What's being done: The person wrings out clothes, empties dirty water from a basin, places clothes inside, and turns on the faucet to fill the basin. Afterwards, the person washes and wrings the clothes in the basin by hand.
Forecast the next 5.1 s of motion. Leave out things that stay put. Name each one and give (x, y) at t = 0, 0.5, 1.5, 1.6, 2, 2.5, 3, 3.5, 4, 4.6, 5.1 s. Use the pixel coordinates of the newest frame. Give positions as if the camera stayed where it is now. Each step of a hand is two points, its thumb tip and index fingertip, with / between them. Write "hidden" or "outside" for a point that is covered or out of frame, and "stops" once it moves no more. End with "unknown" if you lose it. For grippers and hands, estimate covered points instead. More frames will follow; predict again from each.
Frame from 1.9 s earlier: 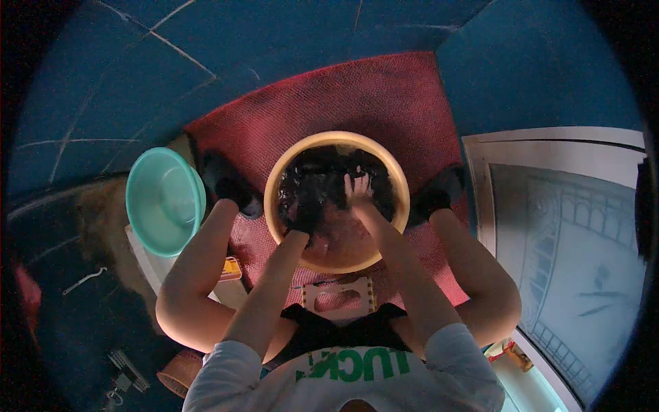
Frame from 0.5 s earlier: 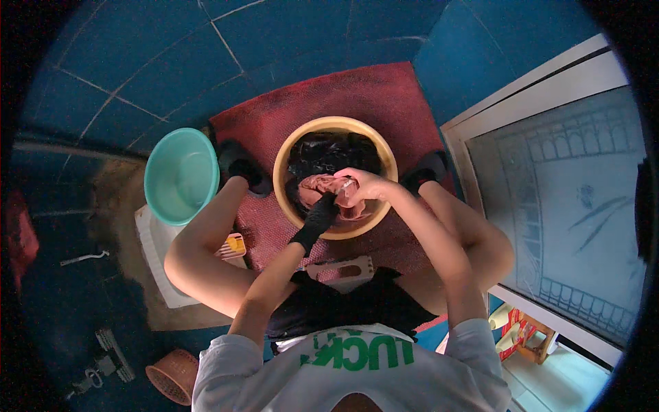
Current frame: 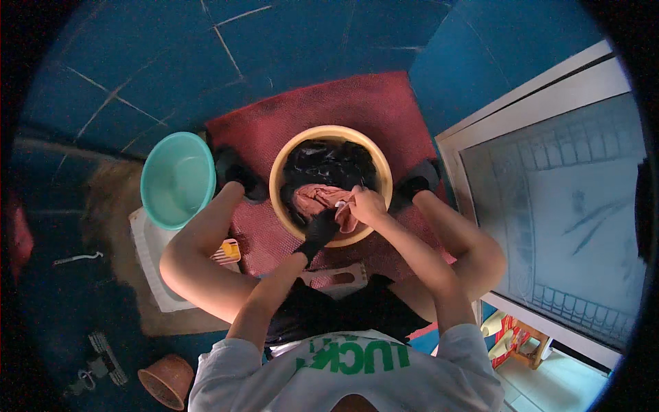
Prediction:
pink shorts with white trim: (327, 203) (328, 187) (341, 149) (339, 150) (352, 173) (350, 193) (350, 180) (336, 179) (340, 173) (337, 178) (329, 181)
left hand: (336, 227)/(335, 214) (327, 204)/(327, 193) (286, 123)/(294, 108) (289, 120)/(292, 107) (306, 161)/(311, 151) (327, 198)/(341, 182) (338, 197)/(346, 178) (313, 200)/(309, 173) (288, 188)/(292, 178) (288, 179)/(287, 168) (285, 176)/(287, 163)
right hand: (353, 204)/(357, 194) (354, 162)/(356, 160) (425, 120)/(415, 112) (420, 121)/(412, 115) (400, 150)/(393, 145) (382, 161)/(371, 149) (369, 154)/(363, 146) (368, 170)/(372, 160) (399, 176)/(390, 175) (395, 190)/(393, 173) (375, 189)/(376, 172)

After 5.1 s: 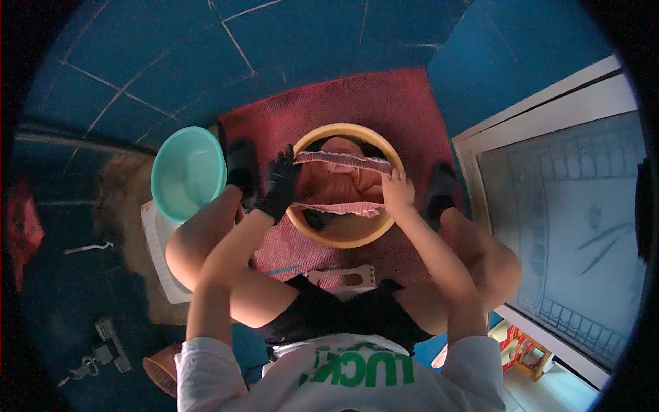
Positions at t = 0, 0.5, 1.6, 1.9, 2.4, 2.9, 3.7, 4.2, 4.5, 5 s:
pink shorts with white trim: (340, 180) (338, 176) (345, 185) (340, 176) (338, 177) (336, 170) (352, 195) (335, 207) (343, 217) (347, 215)
left hand: (295, 174)/(297, 161) (321, 180)/(317, 162) (327, 176)/(322, 166) (326, 175)/(319, 161) (308, 176)/(305, 171) (296, 147)/(292, 142) (257, 228)/(256, 224) (302, 188)/(301, 181) (321, 188)/(319, 178) (326, 175)/(319, 167)
right hand: (386, 190)/(387, 172) (364, 182)/(368, 163) (365, 191)/(369, 173) (366, 182)/(368, 164) (381, 180)/(378, 165) (392, 163)/(383, 151) (404, 184)/(392, 181) (372, 187)/(372, 188) (371, 195)/(370, 195) (371, 197)/(376, 195)

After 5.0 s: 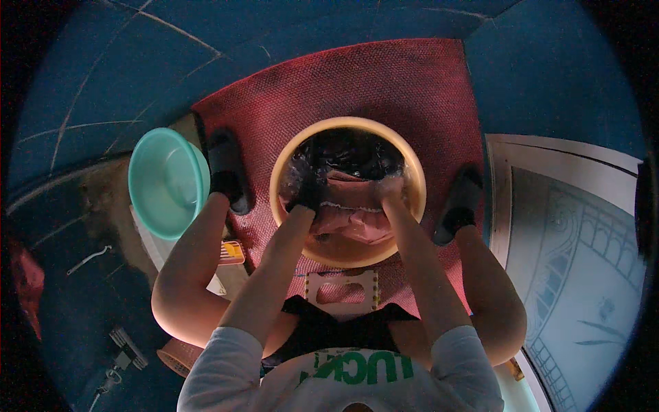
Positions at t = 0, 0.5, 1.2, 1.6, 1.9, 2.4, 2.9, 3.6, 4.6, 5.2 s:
pink shorts with white trim: (348, 208) (328, 208) (340, 205) (339, 213) (333, 231) (332, 244) (326, 239) (330, 239) (320, 265) (320, 242)
left hand: (322, 166)/(314, 154) (295, 171)/(287, 162) (310, 180)/(309, 165) (292, 202)/(292, 181) (266, 219)/(258, 191) (266, 242)/(269, 224) (255, 221)/(253, 206) (280, 224)/(286, 213) (306, 264)/(297, 245) (276, 224)/(272, 192)
right hand: (377, 182)/(382, 178) (352, 175)/(359, 170) (381, 201)/(384, 187) (397, 205)/(397, 193) (406, 224)/(405, 208) (426, 229)/(422, 220) (429, 230)/(423, 221) (393, 225)/(395, 205) (388, 253)/(388, 221) (344, 247)/(344, 221)

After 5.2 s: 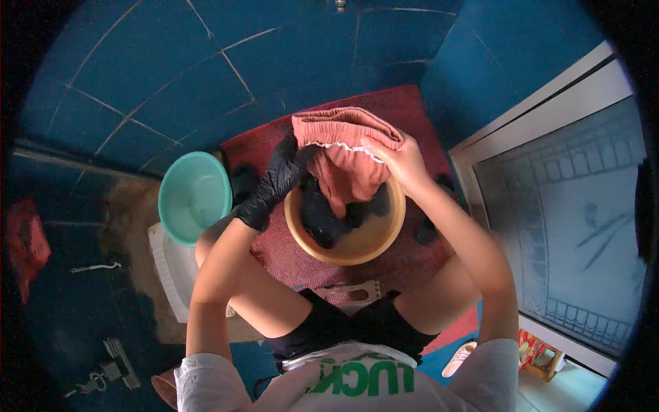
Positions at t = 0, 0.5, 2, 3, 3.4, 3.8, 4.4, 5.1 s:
pink shorts with white trim: (346, 157) (341, 148) (345, 212) (318, 180) (346, 196) (339, 198) (351, 176) (342, 158)
left hand: (310, 146)/(308, 125) (363, 196)/(331, 141) (335, 214)/(348, 196) (330, 209)/(344, 201) (344, 211)/(357, 207) (348, 223)/(353, 195) (328, 156)/(328, 136) (323, 147)/(330, 127)
right hand: (366, 141)/(364, 129) (350, 171)/(346, 149) (341, 194)/(338, 170) (348, 152)/(354, 121) (356, 149)/(347, 138) (350, 169)/(336, 160) (348, 147)/(347, 139) (343, 158)/(339, 122)

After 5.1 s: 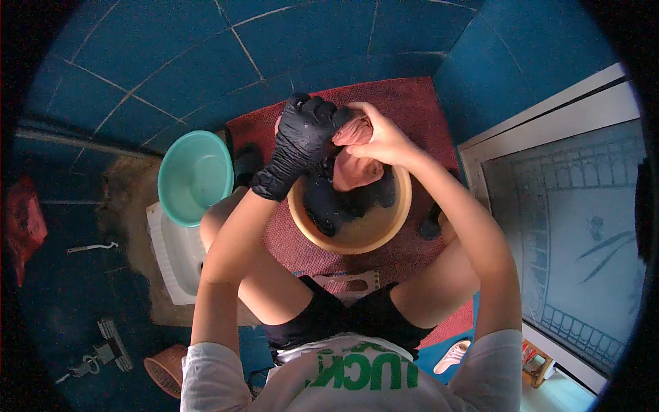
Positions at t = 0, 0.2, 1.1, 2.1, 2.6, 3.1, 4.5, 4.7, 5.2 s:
pink shorts with white trim: (353, 146) (352, 131) (356, 171) (349, 142) (353, 147) (356, 146) (347, 126) (336, 121) (335, 152)
left hand: (334, 133)/(344, 113) (329, 129)/(336, 104) (341, 159)/(351, 137) (327, 130)/(330, 115) (331, 124)/(338, 109) (331, 126)/(337, 108) (340, 136)/(331, 112) (322, 125)/(317, 111) (351, 169)/(355, 147)
right hand: (354, 146)/(352, 108) (355, 159)/(387, 97) (388, 137)/(388, 125) (366, 149)/(358, 139) (368, 172)/(358, 165) (372, 172)/(351, 159) (395, 115)/(406, 82) (364, 164)/(348, 146) (375, 131)/(359, 107)

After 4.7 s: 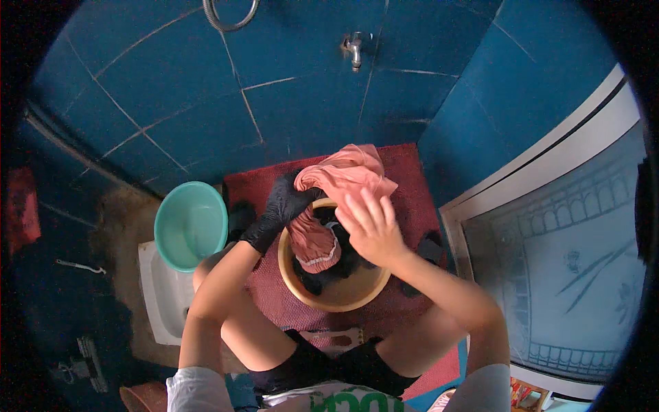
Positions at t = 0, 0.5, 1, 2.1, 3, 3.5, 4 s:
pink shorts with white trim: (332, 187) (329, 216) (345, 213) (360, 233) (320, 225) (329, 243) (354, 236)
left hand: (318, 191)/(315, 176) (343, 231)/(347, 212) (333, 225)/(332, 211) (337, 230)/(369, 208) (340, 204)/(348, 189) (355, 238)/(357, 201) (349, 233)/(350, 219)
right hand: (354, 228)/(341, 211) (365, 199)/(353, 177) (367, 218)/(360, 194) (378, 215)/(363, 221) (342, 207)/(325, 201) (366, 209)/(355, 194) (350, 248)/(347, 237)

